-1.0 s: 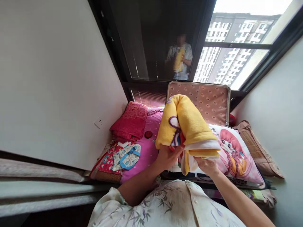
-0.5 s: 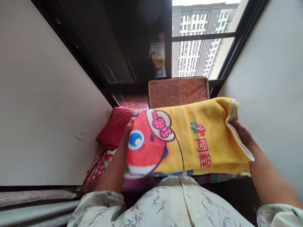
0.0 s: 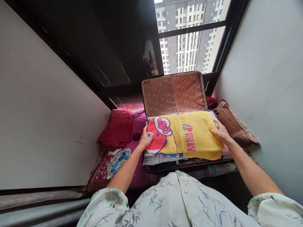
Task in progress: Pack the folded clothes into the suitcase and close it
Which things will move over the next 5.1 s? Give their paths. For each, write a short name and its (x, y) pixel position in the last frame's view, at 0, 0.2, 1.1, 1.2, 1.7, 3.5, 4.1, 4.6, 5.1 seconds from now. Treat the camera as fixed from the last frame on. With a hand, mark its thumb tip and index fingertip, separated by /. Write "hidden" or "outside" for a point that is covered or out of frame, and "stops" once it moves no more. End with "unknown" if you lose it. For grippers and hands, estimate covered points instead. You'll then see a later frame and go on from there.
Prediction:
dark suitcase with brown-lined lid: (176, 104) (176, 104) (176, 104) (176, 104) (176, 104) (191, 132) (193, 138) (191, 140) (189, 141)
left hand: (152, 132)/(148, 126) (154, 136)/(150, 126) (164, 133)/(161, 126) (164, 134)/(161, 127) (162, 134)/(160, 128) unknown
right hand: (211, 128)/(213, 119) (214, 122)/(213, 111) (192, 125)/(191, 119) (192, 125)/(191, 119) (194, 127)/(191, 118) (220, 111)/(218, 107) (234, 133)/(229, 129) (210, 111)/(208, 105) (193, 143)/(191, 134)

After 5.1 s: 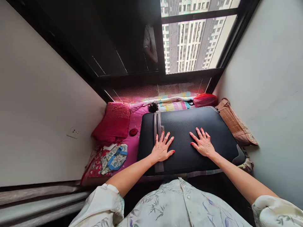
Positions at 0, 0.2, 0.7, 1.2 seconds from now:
left hand: (173, 150)/(173, 137) (174, 155)/(174, 141) stops

